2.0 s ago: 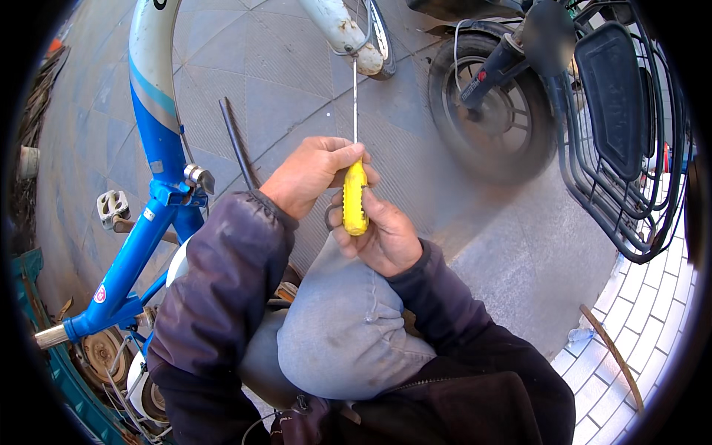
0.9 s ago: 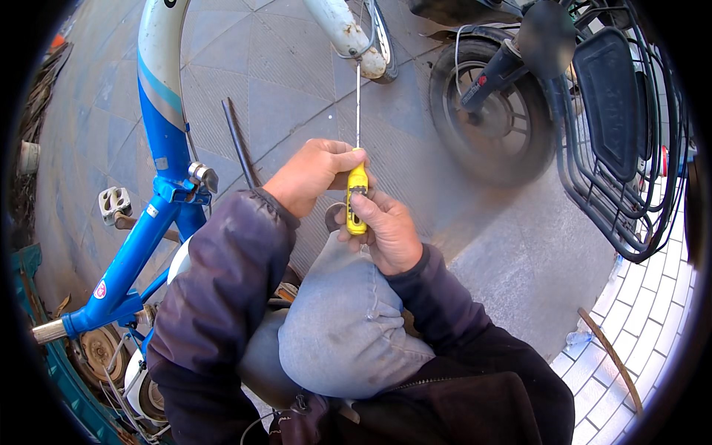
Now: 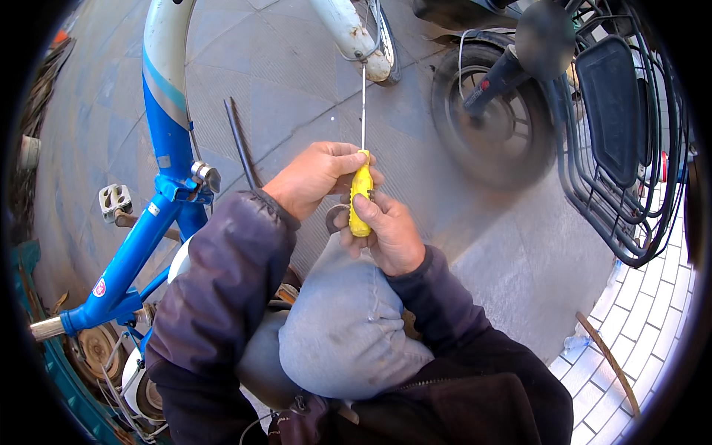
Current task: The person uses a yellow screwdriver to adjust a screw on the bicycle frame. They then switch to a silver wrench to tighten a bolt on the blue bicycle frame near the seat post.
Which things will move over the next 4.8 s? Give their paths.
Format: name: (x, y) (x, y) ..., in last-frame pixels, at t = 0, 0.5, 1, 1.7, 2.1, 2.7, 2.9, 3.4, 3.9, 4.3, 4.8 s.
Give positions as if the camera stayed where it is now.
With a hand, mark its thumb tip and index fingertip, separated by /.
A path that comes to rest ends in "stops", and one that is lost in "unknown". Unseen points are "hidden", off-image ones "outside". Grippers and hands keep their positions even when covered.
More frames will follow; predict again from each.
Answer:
yellow-handled screwdriver: (363, 180) (360, 179) (360, 179) (363, 177) (362, 178) (364, 181) (364, 181) (357, 181) (359, 182) (359, 205) (357, 188)
left hand: (363, 150)/(373, 162) (368, 151)/(371, 166) (370, 152)/(370, 164) (365, 146)/(376, 164) (367, 146)/(374, 165) (375, 147)/(375, 163) (381, 150)/(378, 165) (373, 149)/(375, 165) (374, 150)/(373, 167) (376, 155)/(369, 158) (371, 151)/(367, 162)
right hand: (361, 194)/(343, 199) (360, 192)/(342, 201) (365, 190)/(341, 198) (368, 185)/(342, 204) (372, 182)/(346, 203) (379, 179)/(353, 196) (381, 178)/(355, 193) (372, 178)/(344, 192) stops

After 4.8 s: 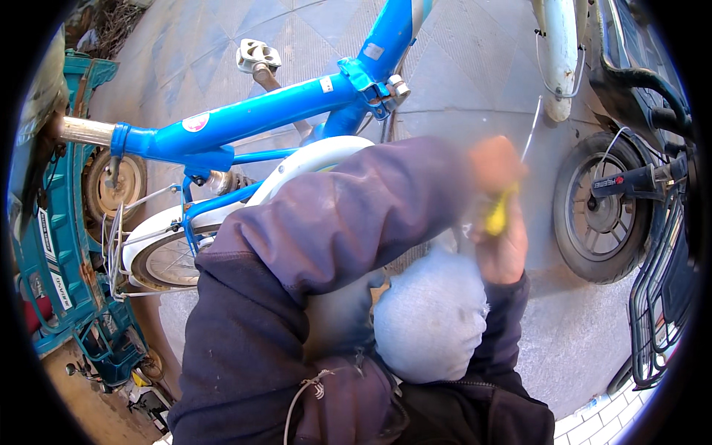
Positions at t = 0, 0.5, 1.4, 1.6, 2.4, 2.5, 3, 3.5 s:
yellow-handled screwdriver: (507, 194) (531, 216) (525, 238) (518, 235) (475, 208) (474, 207) (469, 218) (468, 216)
left hand: (523, 171)/(510, 176) (434, 47)/(403, 32) (230, 78)/(246, 59) (256, 75)/(269, 56) (294, 64)/(290, 48) (308, 59)/(302, 47) (370, 100)/(349, 47) (371, 104)/(352, 54)
right hand: (518, 193)/(490, 190) (528, 224)/(511, 221) (515, 244)/(503, 242) (508, 240)/(496, 239) (467, 222)/(474, 219) (466, 221)/(476, 219) (469, 231)/(475, 226) (407, 118)/(408, 104)

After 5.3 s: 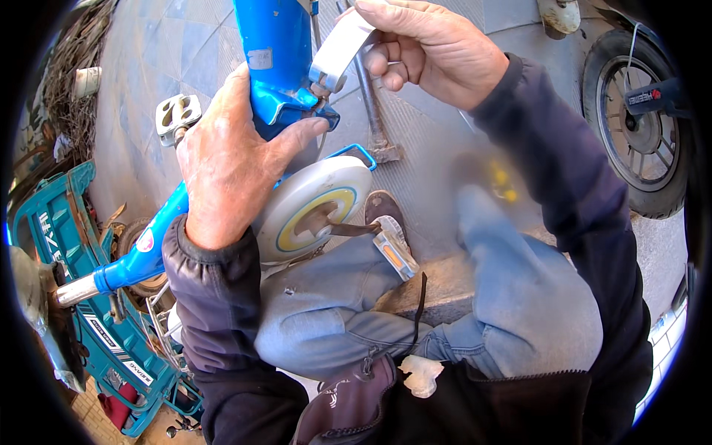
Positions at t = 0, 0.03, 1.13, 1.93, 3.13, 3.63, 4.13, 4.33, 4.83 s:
silver wrench-like clamp lever: (340, 50) (338, 52) (329, 152) (276, 149) (248, 214) (241, 211) (200, 272) (199, 280) (285, 201)
left hand: (319, 127)/(266, 80) (318, 128)/(265, 80) (320, 125)/(264, 71) (319, 118)/(265, 72) (298, 116)/(252, 71) (262, 143)/(231, 134) (273, 139)/(242, 128) (274, 135)/(238, 123) (269, 141)/(231, 130)
right hand: (376, 15)/(347, 35) (372, 12)/(347, 34) (393, 24)/(362, 55) (378, 96)/(415, 117) (372, 152)/(402, 171) (348, 163)/(398, 184) (297, 181)/(331, 213) (288, 186)/(317, 218) (288, 196)/(306, 218)

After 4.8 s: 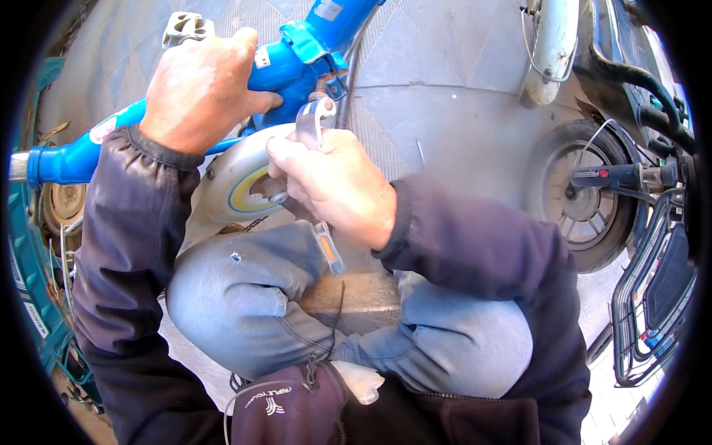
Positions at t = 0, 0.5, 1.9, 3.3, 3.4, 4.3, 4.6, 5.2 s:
silver wrench-like clamp lever: (311, 125) (366, 99) (385, 92) (342, 130) (341, 128) (373, 109) (353, 104) (360, 102)
right hand: (272, 143)/(277, 174) (350, 116)/(364, 156) (375, 109)/(385, 123) (314, 177)/(348, 157) (322, 174)/(361, 158) (375, 136)/(393, 94) (341, 120)/(361, 84) (337, 105)/(339, 119)

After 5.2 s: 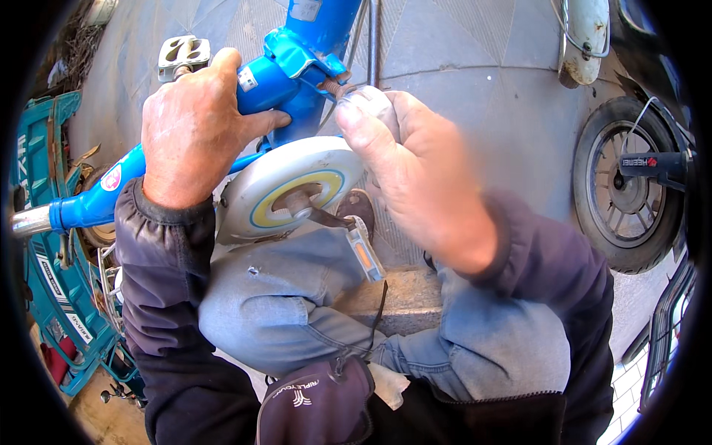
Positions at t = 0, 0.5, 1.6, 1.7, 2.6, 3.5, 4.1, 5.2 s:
silver wrench-like clamp lever: (370, 106) (373, 107) (402, 113) (405, 111) (399, 104) (381, 102) (390, 92) (391, 89)
left hand: (270, 113)/(228, 91) (269, 113)/(232, 83) (272, 114)/(237, 84) (271, 115)/(238, 82) (270, 117)/(241, 76) (276, 114)/(243, 96) (282, 103)/(254, 83) (288, 94)/(257, 73)
right hand: (341, 117)/(352, 126) (355, 128)/(360, 172) (455, 78)/(415, 144) (454, 74)/(419, 145) (412, 141)/(402, 79) (365, 113)/(398, 117) (399, 69)/(384, 121) (422, 145)/(411, 106)

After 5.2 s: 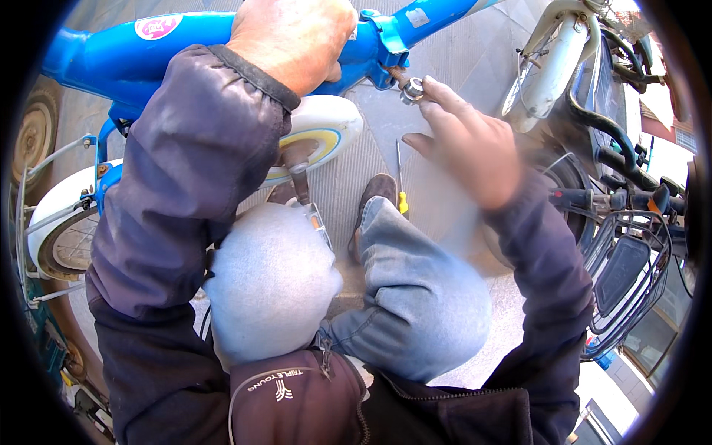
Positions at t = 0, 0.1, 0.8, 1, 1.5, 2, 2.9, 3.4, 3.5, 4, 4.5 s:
silver wrench-like clamp lever: (414, 92) (414, 92) (430, 105) (426, 101) (416, 87) (422, 88) (422, 85) (413, 75) (412, 75) (421, 76) (424, 77)
left hand: (324, 60)/(316, 30) (326, 60)/(317, 36) (323, 60)/(314, 36) (324, 57)/(317, 37) (326, 56)/(319, 38) (329, 55)/(325, 42) (325, 56)/(320, 40) (327, 53)/(326, 44) stops
right hand: (416, 138)/(429, 108) (416, 139)/(427, 109) (398, 109)/(427, 96) (419, 104)/(436, 95) (426, 126)/(435, 106) (441, 114)/(450, 79) (417, 104)/(444, 83) (414, 79)/(427, 81) (418, 81)/(428, 82) (400, 96)/(425, 102) (413, 85)/(436, 87)

